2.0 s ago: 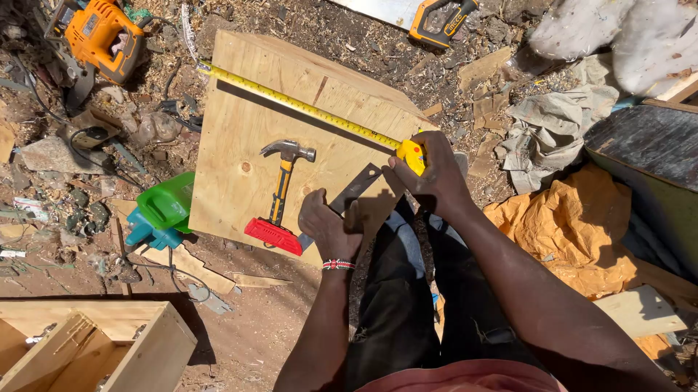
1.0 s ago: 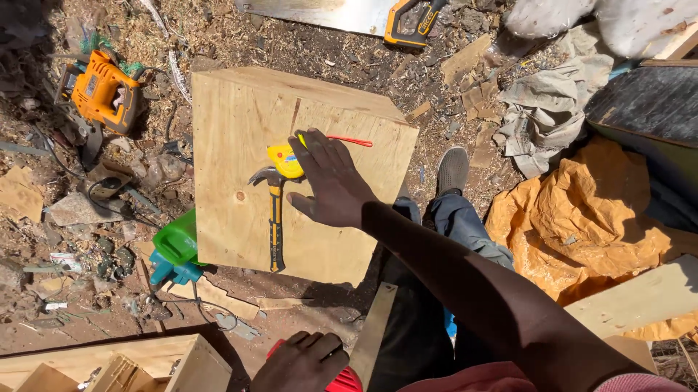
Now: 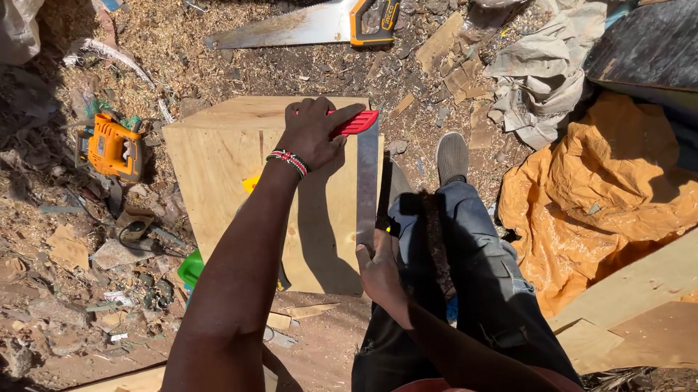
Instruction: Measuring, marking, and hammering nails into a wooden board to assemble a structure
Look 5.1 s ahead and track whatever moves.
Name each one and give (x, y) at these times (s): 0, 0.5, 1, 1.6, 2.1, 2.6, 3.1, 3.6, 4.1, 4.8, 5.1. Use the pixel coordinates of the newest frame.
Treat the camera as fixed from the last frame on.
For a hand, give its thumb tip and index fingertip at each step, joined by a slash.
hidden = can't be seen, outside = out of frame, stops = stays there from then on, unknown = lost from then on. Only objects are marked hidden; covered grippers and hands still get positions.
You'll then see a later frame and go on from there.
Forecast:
yellow pencil: (388, 230) (379, 233) (375, 228) (377, 216) (375, 216) (391, 147) (378, 135) (375, 138) (375, 146) (389, 151) (386, 151)
left hand: (342, 139)/(359, 106) (346, 143)/(357, 106) (348, 139)/(352, 106) (348, 138)/(352, 104) (357, 176)/(350, 109) (357, 175)/(347, 109) (360, 174)/(346, 108) (360, 134)/(348, 106) (355, 141)/(348, 107) (362, 174)/(347, 104) (361, 176)/(348, 103)
right hand: (365, 244)/(372, 237) (347, 270)/(373, 229) (349, 268)/(369, 230) (355, 250)/(367, 239) (353, 250)/(364, 231) (390, 159)/(390, 137) (383, 140)/(383, 136) (380, 140)/(379, 141) (382, 147)/(380, 150) (389, 156)/(393, 151) (388, 157)/(391, 152)

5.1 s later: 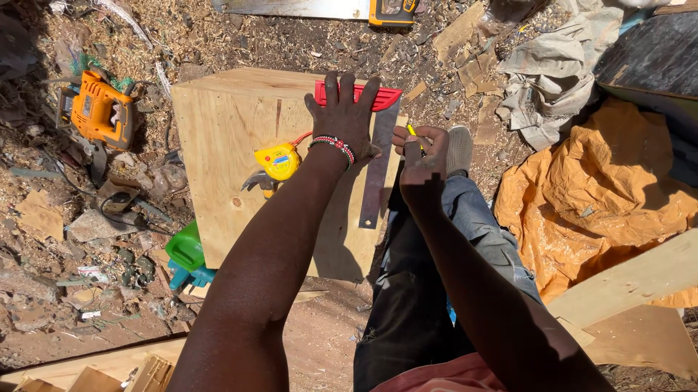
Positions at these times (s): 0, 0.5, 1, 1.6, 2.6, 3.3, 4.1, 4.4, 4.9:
yellow pencil: (412, 132) (411, 130) (403, 121) (400, 122) (402, 119) (393, 150) (406, 117) (413, 129) (414, 127)
left hand: (379, 158)/(374, 79) (377, 158)/(373, 81) (366, 142)/(373, 83) (378, 159)/(374, 82) (372, 149)/(372, 83) (379, 154)/(372, 81) stops
right hand: (414, 138)/(417, 134) (413, 137)/(415, 131) (409, 128)/(405, 121) (406, 127)/(403, 124) (411, 123)/(403, 120) (399, 153)/(402, 156) (416, 117)/(411, 120) (423, 132)/(418, 133) (424, 130)/(419, 132)

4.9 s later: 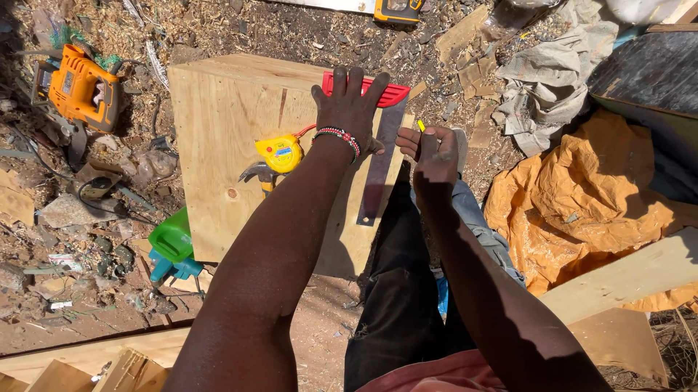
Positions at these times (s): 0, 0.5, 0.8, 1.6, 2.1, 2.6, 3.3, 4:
yellow pencil: (421, 126) (421, 125) (412, 119) (408, 117) (408, 116) (407, 116) (407, 116) (404, 125)
right hand: (431, 130)/(426, 132) (431, 129)/(426, 131) (421, 124)/(417, 125) (417, 119)/(411, 122) (416, 119)/(411, 122) (416, 118)/(412, 120) (415, 118)/(415, 126) (415, 122)/(417, 133)

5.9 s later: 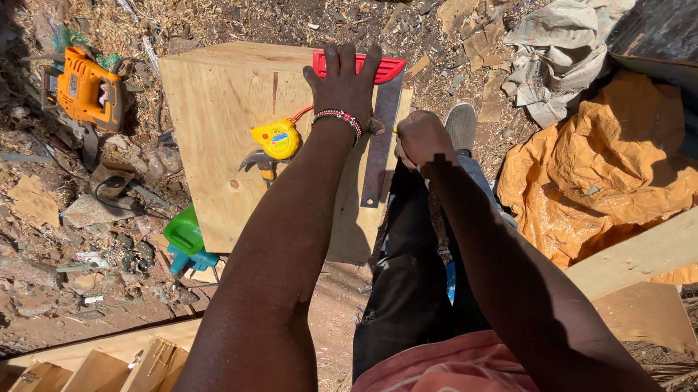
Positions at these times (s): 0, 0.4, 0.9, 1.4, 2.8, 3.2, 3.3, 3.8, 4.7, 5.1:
try square with red handle: (385, 108) (385, 108) (383, 107) (383, 106) (387, 168) (370, 204) (366, 221) (355, 265) (352, 241) (360, 236)
yellow pencil: (395, 131) (421, 9) (406, 90) hidden hidden hidden hidden hidden hidden hidden
left hand: (379, 133)/(372, 48) (379, 134)/(372, 47) (379, 134)/(370, 49) (378, 132)/(371, 46) (378, 151)/(372, 97) (402, 212)/(393, 191) unknown
right hand: (405, 136)/(410, 136) (430, 21)/(434, 31) (410, 95)/(407, 90) (383, 194)/(382, 194) (455, 306)/(478, 280) unknown

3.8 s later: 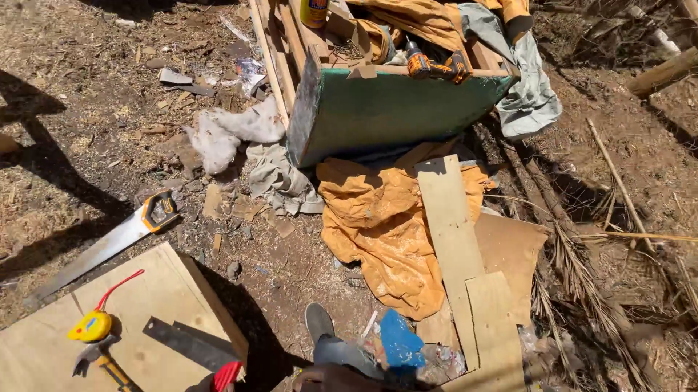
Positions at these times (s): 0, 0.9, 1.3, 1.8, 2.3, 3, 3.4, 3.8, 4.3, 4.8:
try square with red handle: (209, 356) (217, 357) (221, 348) (222, 345) (223, 345) (224, 344) (224, 344) (224, 344) (216, 342) (213, 342)
yellow pencil: hidden hidden hidden hidden hidden hidden hidden hidden (211, 308) (200, 293)
left hand: (243, 373)/(229, 366) (209, 361)/(192, 335) (221, 349)/(195, 312) stops
right hand: (288, 378)/outside (244, 382)/(249, 387) (248, 377)/(253, 384) (249, 379)/(251, 383) (251, 379)/(253, 383) (253, 380)/(254, 382) (253, 378)/(255, 381) (251, 375)/(257, 378) (211, 308)/(210, 303) (201, 292)/(200, 290)

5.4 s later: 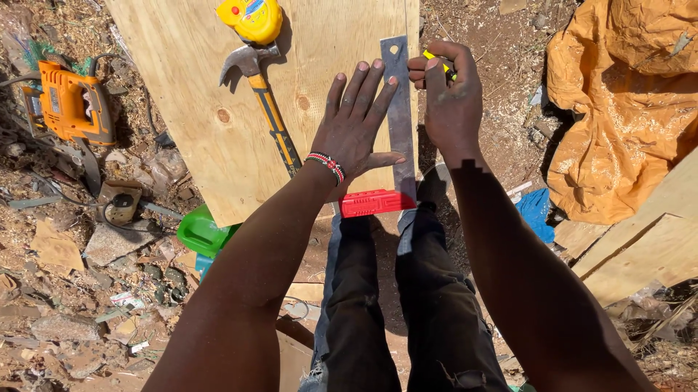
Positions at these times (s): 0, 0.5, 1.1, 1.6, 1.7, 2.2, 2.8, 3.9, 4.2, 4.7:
try square with red handle: (401, 142) (401, 142) (400, 141) (400, 142) (400, 141) (401, 140) (400, 141) (403, 143) (411, 172) (497, 286)
yellow pencil: (432, 58) (420, 57) (424, 50) (427, 139) (428, 156) (425, 177) (427, 89) hidden hidden hidden
left hand: (410, 161)/(394, 79) (408, 161)/(394, 80) (407, 160)/(393, 80) (408, 162)/(393, 79) (408, 161)/(392, 80) (408, 161)/(393, 79) (407, 161)/(394, 80) (406, 160)/(395, 81) (404, 158)/(391, 93) (362, 233)/(355, 202)
right hand: (435, 58)/(428, 49) (420, 58)/(417, 54) (418, 49)/(414, 52) (419, 137)/(424, 140) (420, 157)/(423, 159) (431, 181)/(434, 178) (420, 86)/(417, 91) (422, 199)/(417, 193) (419, 221)/(426, 217) (494, 287)/(497, 293)

